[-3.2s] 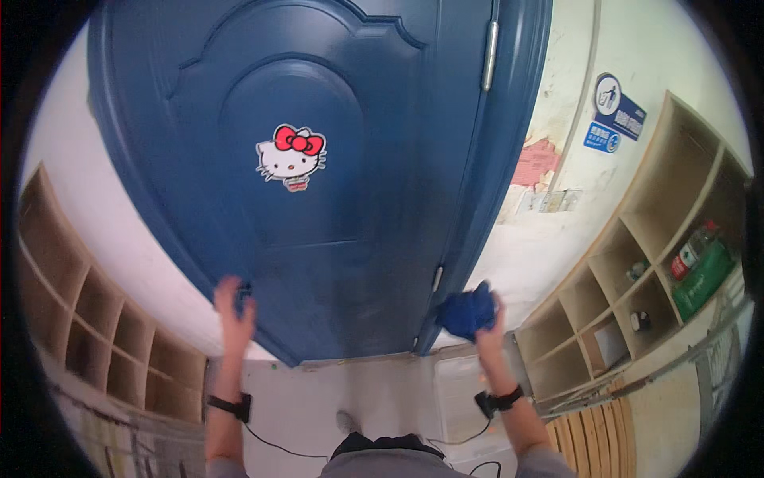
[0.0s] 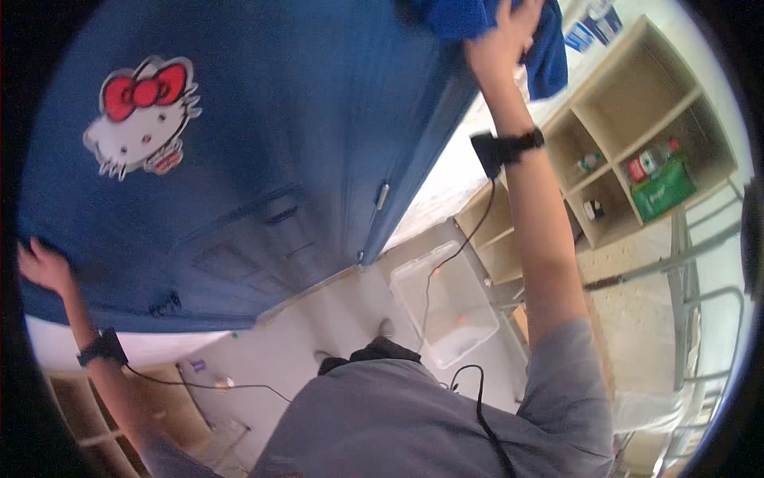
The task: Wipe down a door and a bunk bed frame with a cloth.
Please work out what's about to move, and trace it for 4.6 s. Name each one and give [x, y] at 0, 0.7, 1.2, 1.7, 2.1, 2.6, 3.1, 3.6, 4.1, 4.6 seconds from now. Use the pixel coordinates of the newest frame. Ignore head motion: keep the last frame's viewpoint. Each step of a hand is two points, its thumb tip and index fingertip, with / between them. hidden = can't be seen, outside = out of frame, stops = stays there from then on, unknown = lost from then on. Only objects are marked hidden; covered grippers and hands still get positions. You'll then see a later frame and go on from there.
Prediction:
blue cleaning cloth: [495, 26] [458, 76] [426, 165] [400, 215] [357, 236] [398, 157] [283, 202] [408, 118] [316, 139] [303, 34]
right hand: [478, 20]/outside [436, 92]/[446, 37] [422, 175]/[405, 147] [407, 221]/[420, 202] [356, 226]/[359, 222] [370, 163]/[391, 141] [295, 220]/[254, 193] [411, 112]/[436, 76] [312, 142]/[298, 90] [292, 67]/[273, 3]

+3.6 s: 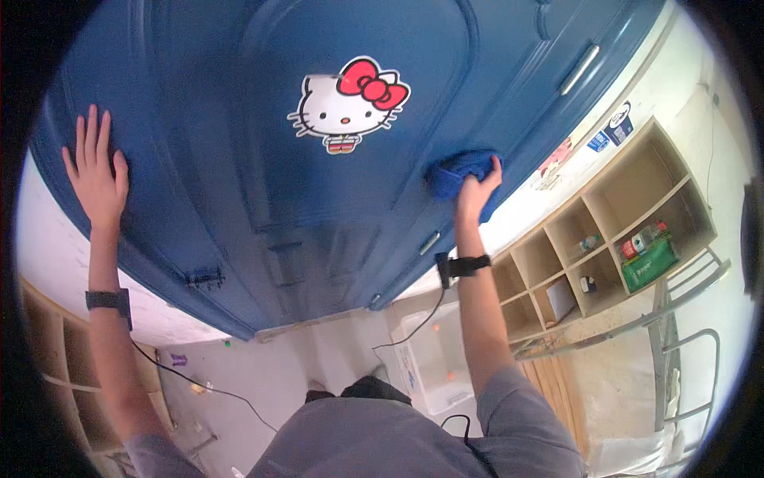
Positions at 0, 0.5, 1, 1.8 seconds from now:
blue cleaning cloth: [463, 179] [412, 178] [446, 99] [496, 15]
right hand: [467, 176]/[491, 152] [403, 179]/[415, 135] [423, 117]/[438, 66] [453, 18]/outside

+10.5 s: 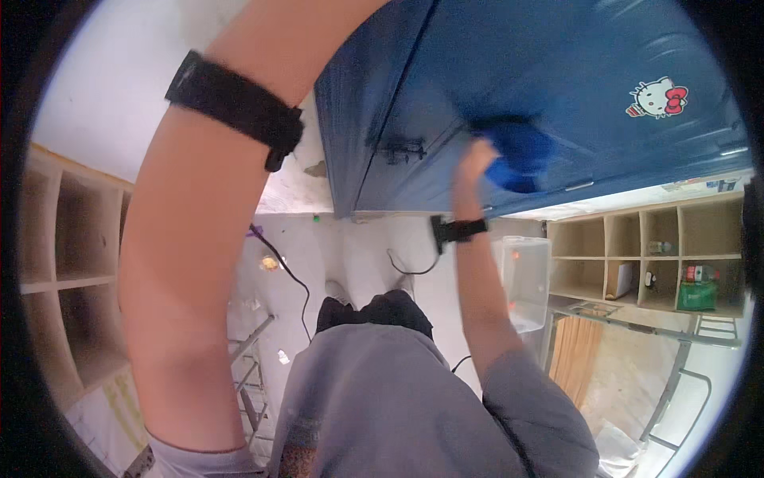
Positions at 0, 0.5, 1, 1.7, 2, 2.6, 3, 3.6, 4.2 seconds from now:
blue cleaning cloth: [517, 155] [458, 136] [573, 138] [573, 135] [598, 127] [622, 121] outside [663, 89] hidden
right hand: [472, 145]/[473, 143] [428, 151]/[419, 114] [537, 127]/[545, 123] [578, 111]/[605, 113] [578, 114]/[589, 110] [623, 104]/[660, 107] [424, 40]/outside [679, 87]/[689, 86] unknown

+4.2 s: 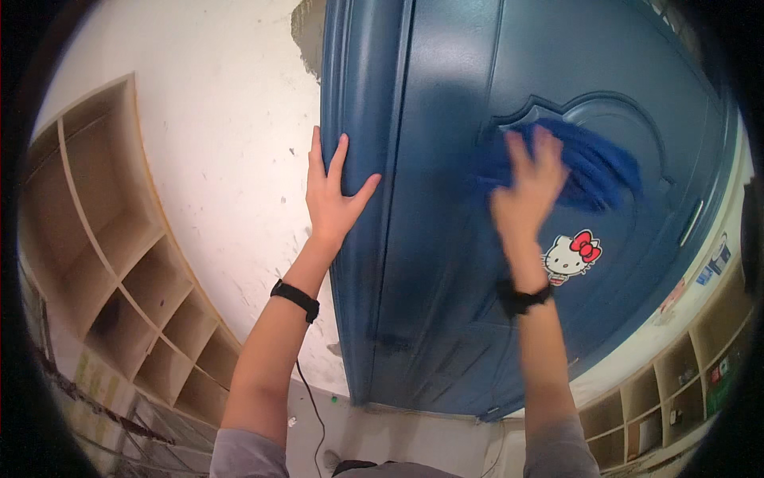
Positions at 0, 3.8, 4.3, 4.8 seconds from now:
blue cleaning cloth: [555, 165] [359, 274] [349, 373] [439, 377]
right hand: [505, 185]/[515, 136] [351, 282]/[347, 254] [358, 367]/[343, 356] [439, 383]/[434, 367]

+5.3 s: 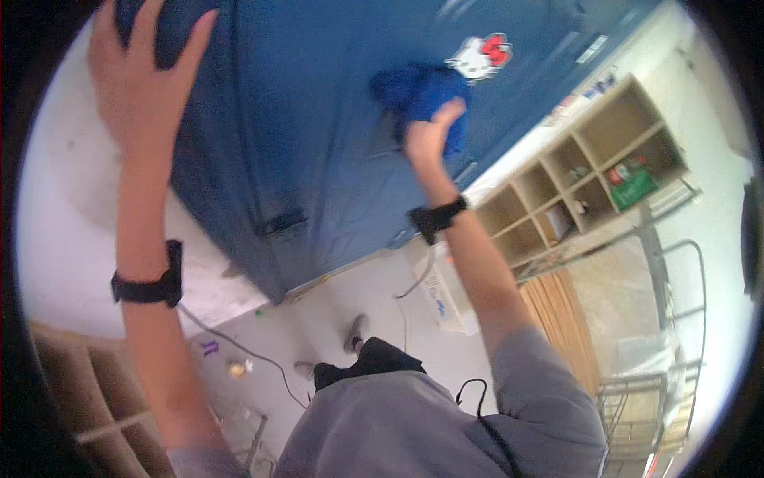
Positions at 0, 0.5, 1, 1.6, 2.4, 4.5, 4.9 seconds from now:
blue cleaning cloth: [423, 103] [290, 163] [508, 129] [446, 146] [309, 66] [439, 241] [440, 312]
right hand: [419, 128]/[461, 91] [279, 151]/[261, 122] [497, 120]/[510, 107] [425, 143]/[437, 132] [285, 89]/[265, 41] [456, 241]/[462, 222] [462, 307]/[453, 287]

